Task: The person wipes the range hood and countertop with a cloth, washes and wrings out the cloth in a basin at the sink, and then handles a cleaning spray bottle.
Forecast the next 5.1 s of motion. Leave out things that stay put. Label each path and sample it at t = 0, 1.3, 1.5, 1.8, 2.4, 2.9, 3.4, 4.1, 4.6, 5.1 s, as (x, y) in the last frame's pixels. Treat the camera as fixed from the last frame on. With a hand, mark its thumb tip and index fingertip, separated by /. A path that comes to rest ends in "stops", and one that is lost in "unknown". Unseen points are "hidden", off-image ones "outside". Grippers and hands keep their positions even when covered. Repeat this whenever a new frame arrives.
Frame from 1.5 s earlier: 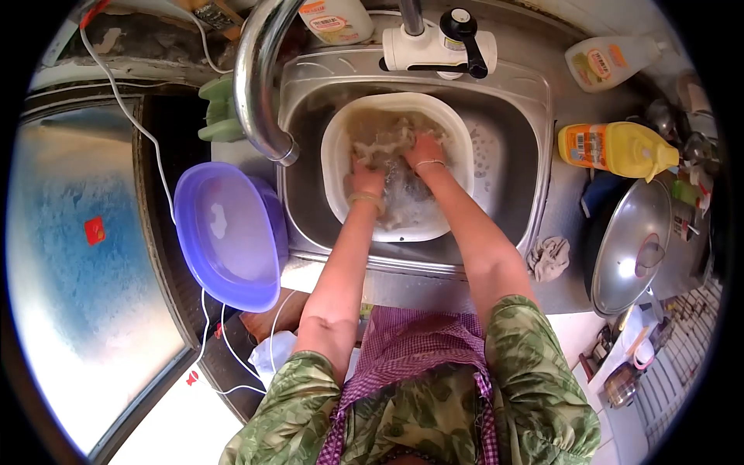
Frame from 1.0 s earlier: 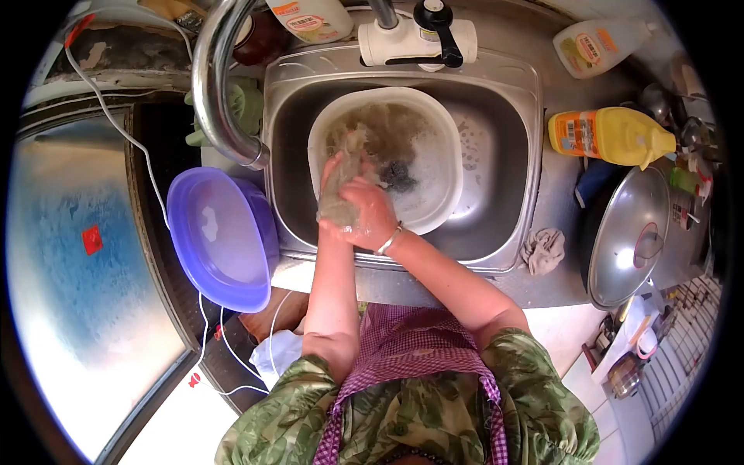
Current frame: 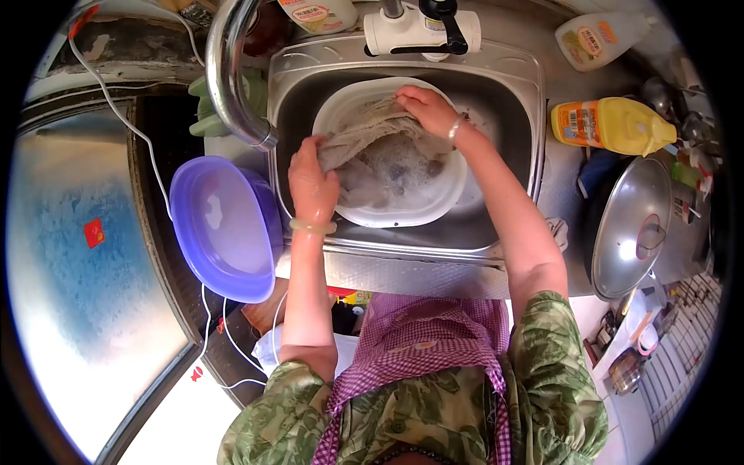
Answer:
grey-beige cleaning cloth: (366, 130) (332, 160) (360, 131) (374, 143) (361, 157) (375, 139) (358, 157) (370, 145) (374, 175) (341, 189)
left hand: (330, 173)/(321, 135) (307, 170)/(288, 138) (327, 144)/(309, 131) (344, 131)/(345, 131) (363, 152)/(366, 139) (342, 134)/(350, 135) (352, 151)/(365, 140) (336, 141)/(357, 137) (357, 163)/(364, 155) (336, 189)/(315, 174)
right hand: (397, 107)/(396, 96) (389, 170)/(392, 132) (406, 126)/(413, 100) (374, 157)/(374, 128) (352, 170)/(367, 145) (393, 140)/(399, 114) (335, 193)/(351, 177) (363, 155)/(370, 138) (364, 154)/(376, 145) (406, 157)/(402, 132)

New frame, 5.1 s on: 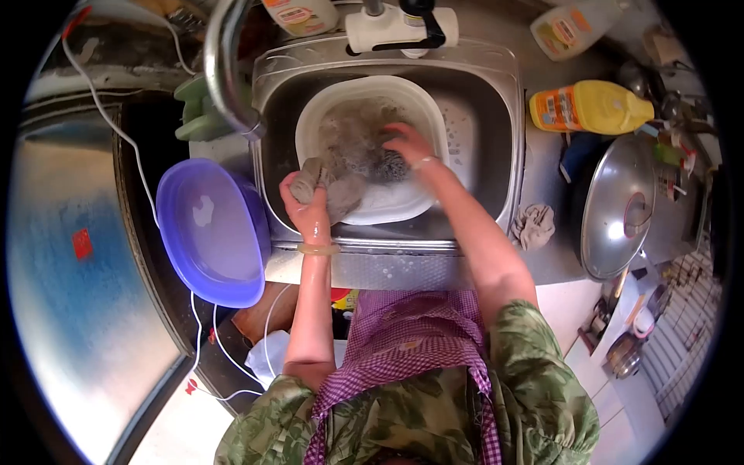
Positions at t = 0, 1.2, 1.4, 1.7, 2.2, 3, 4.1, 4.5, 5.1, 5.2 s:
grey-beige cleaning cloth: (327, 186) (341, 204) (340, 203) (340, 203) (342, 204) (344, 205) (361, 184) (365, 144) (347, 167) (341, 175)
steel wool scrubber: (389, 166) (391, 164) (398, 156) (410, 157) (383, 164) (403, 153) hidden hidden (451, 141) (451, 141)
left hand: (322, 186)/(300, 173) (354, 225)/(334, 196) (353, 224)/(333, 196) (353, 225)/(332, 196) (354, 224)/(334, 195) (354, 224)/(335, 195) (327, 172)/(328, 158) (337, 151)/(327, 152) (330, 147)/(357, 136) (345, 156)/(357, 144)
right hand: (389, 155)/(384, 130) (385, 152)/(382, 138) (400, 136)/(387, 124) (390, 140)/(387, 127) (386, 156)/(380, 142) (401, 155)/(403, 141) (380, 176)/(375, 163) (386, 167)/(404, 130) (330, 211)/(336, 186) (338, 188)/(347, 168)

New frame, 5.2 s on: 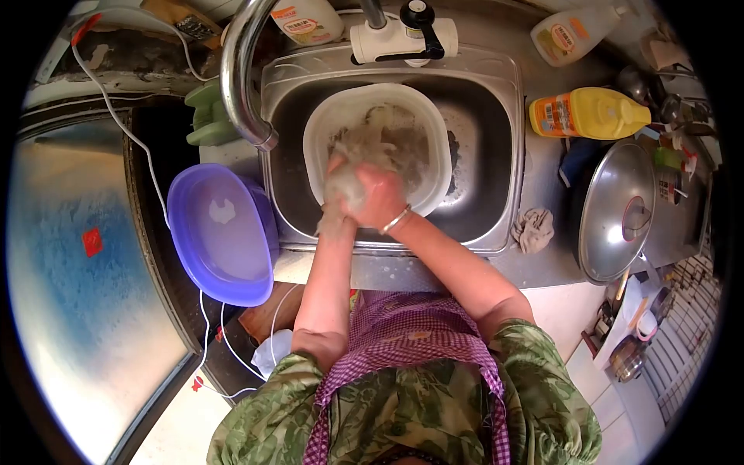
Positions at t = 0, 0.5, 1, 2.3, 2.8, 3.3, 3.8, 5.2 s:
grey-beige cleaning cloth: (346, 180) (383, 191) (402, 199) (328, 217) (331, 211) (329, 212) (333, 210) (338, 205)
white plastic basin: (378, 152) (378, 152) (378, 152) (378, 154) (358, 161) (348, 175) (367, 156) (380, 156)
left hand: (351, 162)/(362, 150) (372, 178)/(380, 164) (401, 213)/(412, 192) (338, 227)/(310, 212) (336, 231)/(305, 215) (329, 232)/(303, 217) (333, 229)/(308, 213) (341, 225)/(313, 208)
right hand: (344, 192)/(353, 173) (381, 155)/(369, 155) (383, 180)/(365, 179) (435, 136)/(439, 125) (377, 140)/(383, 132) (342, 158)/(342, 158) (427, 121)/(440, 112) (442, 137)/(451, 136)

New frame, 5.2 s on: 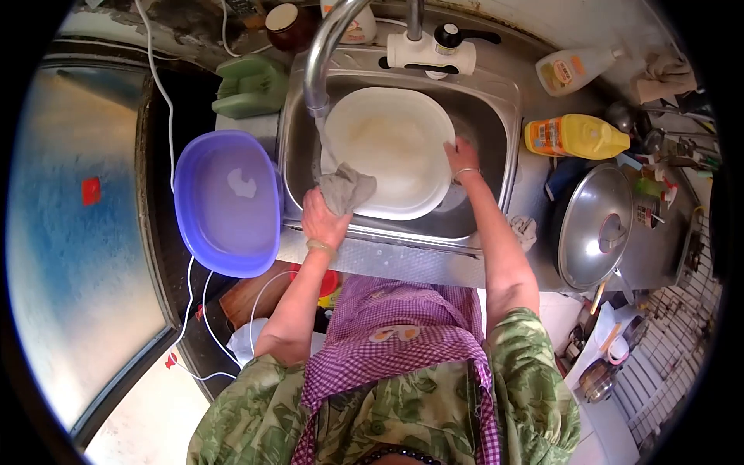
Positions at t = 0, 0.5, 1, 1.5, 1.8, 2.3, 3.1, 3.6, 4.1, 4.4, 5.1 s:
grey-beige cleaning cloth: (346, 189) (346, 187) (356, 189) (353, 183) (352, 181) (349, 176) (348, 175) (349, 174) (348, 173) (348, 174) (366, 177)
white plastic basin: (387, 153) (386, 152) (386, 152) (383, 152) (382, 151) (383, 150) (384, 153) (386, 154) (386, 154) (385, 154) (404, 157)
steel wool scrubber: hidden hidden (416, 136) (394, 143) (355, 141) (352, 139) (389, 155) (389, 159) (390, 164) hidden hidden
left hand: (347, 208)/(323, 189) (350, 205)/(325, 185) (348, 202)/(333, 176) (348, 199)/(333, 178) (349, 194)/(334, 178) (351, 189)/(334, 176) (355, 183)/(336, 171) (352, 185)/(334, 173) (355, 182)/(334, 175) (352, 183)/(334, 174) (366, 188)/(351, 175)
right hand: (444, 145)/(452, 146) (450, 157)/(455, 142) (424, 144)/(415, 128) (397, 153)/(386, 141) (369, 142)/(366, 139) (364, 144)/(361, 138) (391, 162)/(385, 156) (372, 170)/(369, 162) (368, 163)/(363, 157) (412, 137)/(412, 135) (383, 187)/(383, 180)

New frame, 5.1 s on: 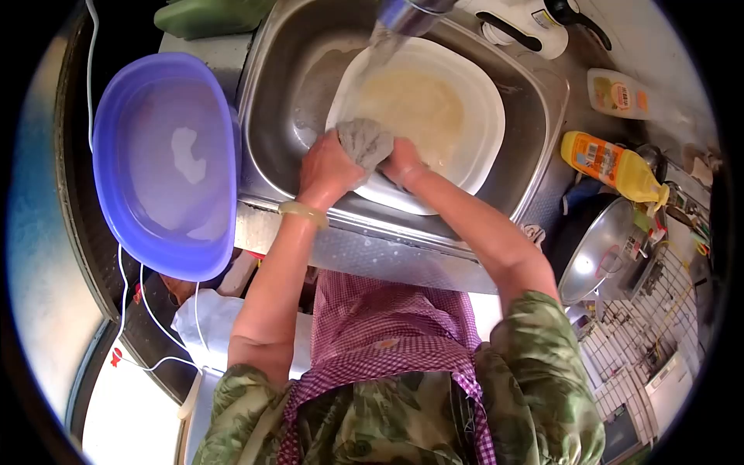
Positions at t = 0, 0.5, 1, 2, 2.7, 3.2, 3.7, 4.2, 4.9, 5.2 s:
white plastic basin: (416, 126) (410, 122) (411, 126) (418, 125) (407, 117) (406, 119) stops
steel wool scrubber: hidden hidden (450, 162) (426, 164) (375, 73) (354, 109) (354, 99) (346, 100) (433, 48) (334, 73)
left hand: (364, 159)/(342, 136) (356, 153)/(334, 130) (355, 146)/(332, 130) (360, 158)/(343, 136) (356, 161)/(337, 135) (357, 168)/(337, 139) (356, 165)/(337, 138) (357, 162)/(337, 133) (349, 165)/(331, 139) (349, 168)/(330, 142)
right hand: (377, 156)/(377, 146) (371, 150)/(367, 144) (458, 141)/(457, 139) (389, 161)/(388, 153) (374, 83)/(370, 73) (362, 106)/(356, 94) (361, 100)/(356, 92) (362, 94)/(359, 85) (423, 55)/(427, 40) (343, 71)/(335, 56)

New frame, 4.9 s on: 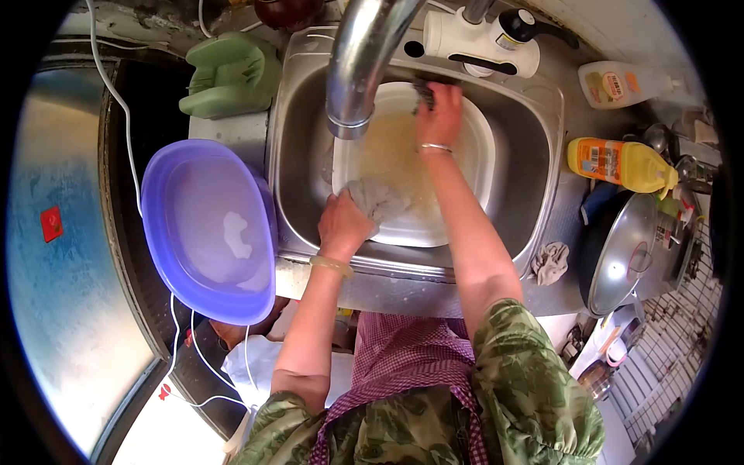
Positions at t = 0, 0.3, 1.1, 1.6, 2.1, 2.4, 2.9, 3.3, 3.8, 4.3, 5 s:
grey-beige cleaning cloth: (377, 201) (373, 199) (368, 188) (414, 142) stops
white plastic basin: (414, 164) (415, 166) (405, 163) (404, 163) (402, 162) (402, 164) (411, 163) (423, 167) (419, 166) (431, 168) (437, 170)
steel wool scrubber: (425, 94) (344, 136) (407, 148) (337, 147) (346, 231) (392, 238) (465, 214) (441, 191) (410, 165) hidden hidden
left hand: (372, 216)/(353, 194) (373, 218)/(352, 196) (384, 207)/(350, 173) (302, 150)/(326, 156) (324, 156)/(329, 170) (332, 164)/(322, 167) (350, 178)/(332, 176) (356, 180)/(339, 175) (363, 179)/(340, 169) (366, 183)/(350, 175) (373, 187)/(361, 180)
right hand: (419, 103)/(418, 88) (351, 133)/(341, 121) (407, 158)/(409, 146) (342, 166)/(339, 157) (353, 227)/(343, 221) (400, 233)/(392, 225) (463, 216)/(453, 210) (474, 169)/(466, 163) (422, 168)/(416, 163) (451, 142)/(449, 136) (477, 151)/(473, 145)

